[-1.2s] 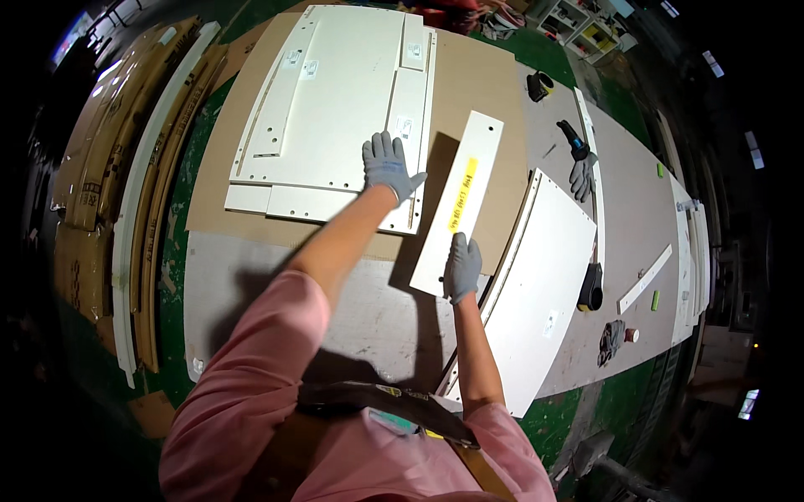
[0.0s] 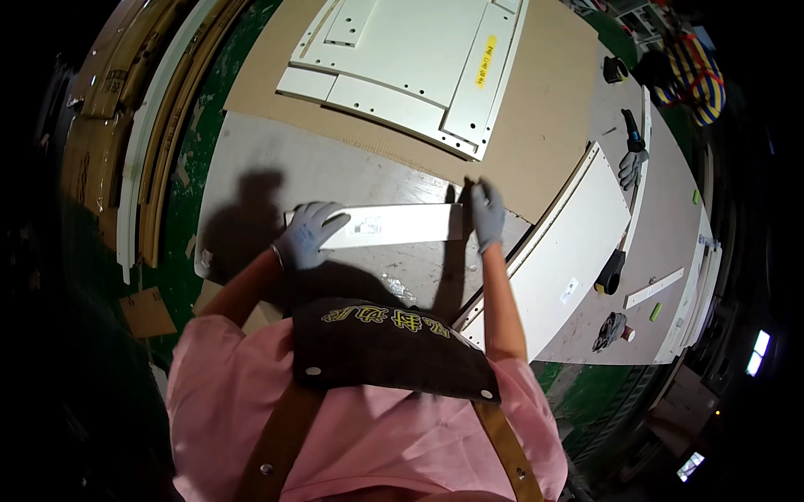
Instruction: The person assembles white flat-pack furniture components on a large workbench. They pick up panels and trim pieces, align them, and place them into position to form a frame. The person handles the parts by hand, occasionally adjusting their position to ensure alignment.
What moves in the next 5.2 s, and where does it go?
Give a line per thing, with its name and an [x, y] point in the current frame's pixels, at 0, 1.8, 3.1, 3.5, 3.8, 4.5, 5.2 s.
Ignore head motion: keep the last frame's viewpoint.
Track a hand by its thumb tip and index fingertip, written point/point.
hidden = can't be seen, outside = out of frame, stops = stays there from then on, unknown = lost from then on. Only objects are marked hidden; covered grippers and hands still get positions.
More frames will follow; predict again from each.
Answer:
short white strip with white sticker: [383, 225] [370, 109] [360, 94] stops
large white grooved panel: [559, 257] [559, 257] [559, 257] [548, 261] [555, 265] [514, 205] [437, 49]
left hand: [327, 250]/[348, 215] [291, 77]/[287, 72] [244, 80]/[247, 74] [383, 241]/[398, 240] [450, 283]/[460, 279] [405, 228]/[385, 234] [371, 85]/[350, 104]
right hand: [476, 186]/[482, 177] [439, 150]/[477, 134] [509, 173]/[527, 157] [526, 334]/[535, 342] [524, 342]/[525, 342] [509, 299]/[501, 291] [514, 144]/[507, 154]

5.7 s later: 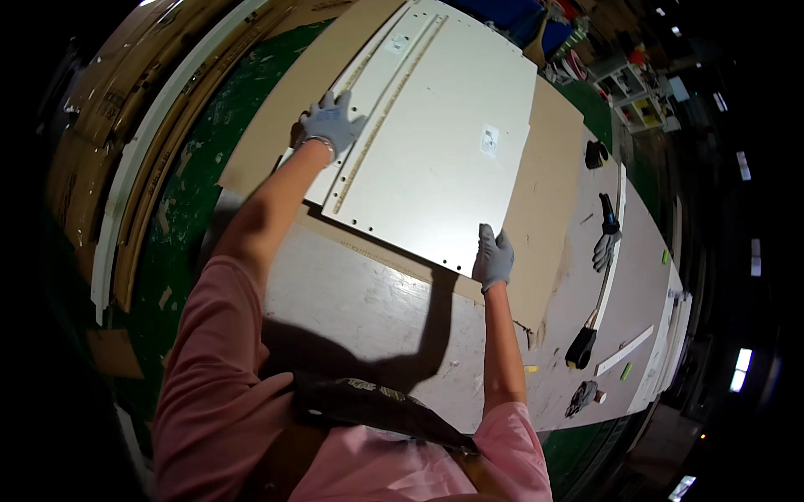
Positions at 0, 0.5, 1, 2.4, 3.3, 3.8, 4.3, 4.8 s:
white strip with yellow label: [500, 186] [500, 186] [500, 186] [507, 182] [496, 182] [500, 186] [526, 222] [444, 189]
large white grooved panel: [437, 138] [427, 145] [421, 152] [446, 126] [440, 129] [446, 122] [432, 122] [430, 120]
long narrow white strip with holes: [379, 73] [356, 97] [326, 107] [342, 70] stops
left hand: [363, 121]/[344, 93] [341, 112]/[325, 92] [340, 114]/[324, 93] [288, 200]/[293, 140] [296, 183]/[306, 179] [295, 183]/[305, 175] [295, 188]/[305, 183] [270, 245]/[284, 237]
right hand: [485, 224]/[483, 225] [446, 259]/[484, 221] [430, 255]/[455, 214] [414, 251]/[424, 209] [459, 225]/[476, 218] [477, 234]/[474, 236] [508, 290]/[503, 281] [465, 266]/[468, 253]

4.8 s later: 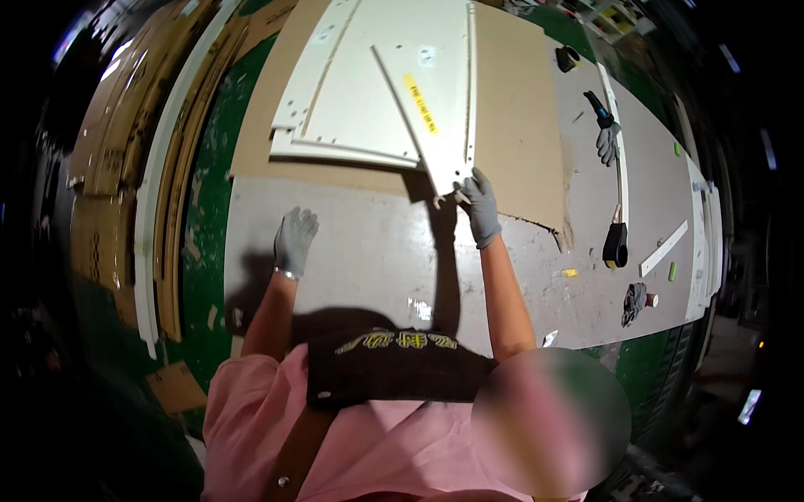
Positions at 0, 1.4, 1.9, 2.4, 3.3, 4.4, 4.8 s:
white strip with yellow label: [423, 113] [495, 124] [471, 113] hidden hidden hidden hidden
short white strip with white sticker: [352, 153] [352, 153] [352, 153] [352, 153] [352, 153] [337, 155] [334, 155]
large white grooved panel: [383, 69] [383, 69] [383, 69] [401, 62] [399, 71] [365, 77] [347, 74]
left hand: [289, 212]/[300, 205] [301, 116]/[278, 105] [302, 117]/[279, 106] [312, 118]/[291, 102] [295, 124]/[290, 106] [302, 158]/[285, 122] [304, 159]/[293, 121]
right hand: [468, 179]/[470, 170] [497, 162]/[506, 157] [475, 145]/[484, 140] [468, 136]/[476, 131] [434, 149]/[442, 145] [441, 175]/[477, 148] [443, 178]/[464, 144]

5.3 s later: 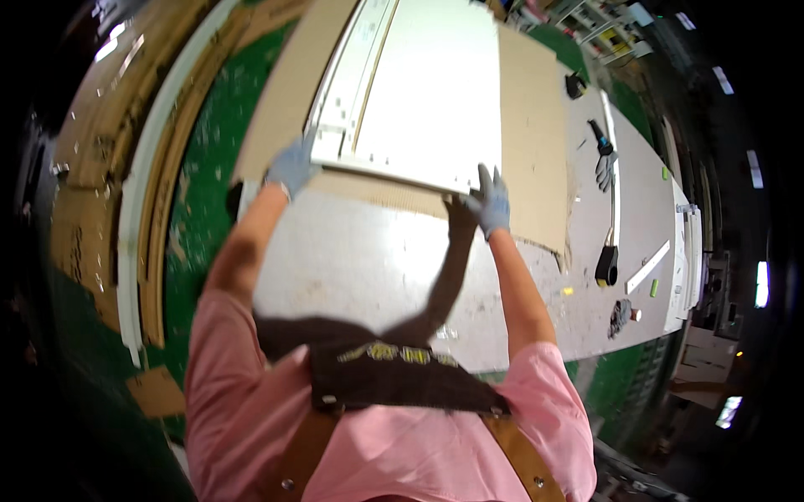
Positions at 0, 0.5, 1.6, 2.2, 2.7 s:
large brown cardboard sheet: [421, 100] [419, 104] [351, 74] [421, 98] [404, 115]
left hand: [316, 168]/[310, 128] [219, 198]/[225, 205] [192, 85]/[207, 76] [433, 189]/[435, 168] [275, 334]/[260, 317]
right hand: [463, 194]/[483, 164] [550, 245]/[547, 248] [449, 194]/[448, 187] [423, 236]/[428, 224] [294, 265]/[292, 244]

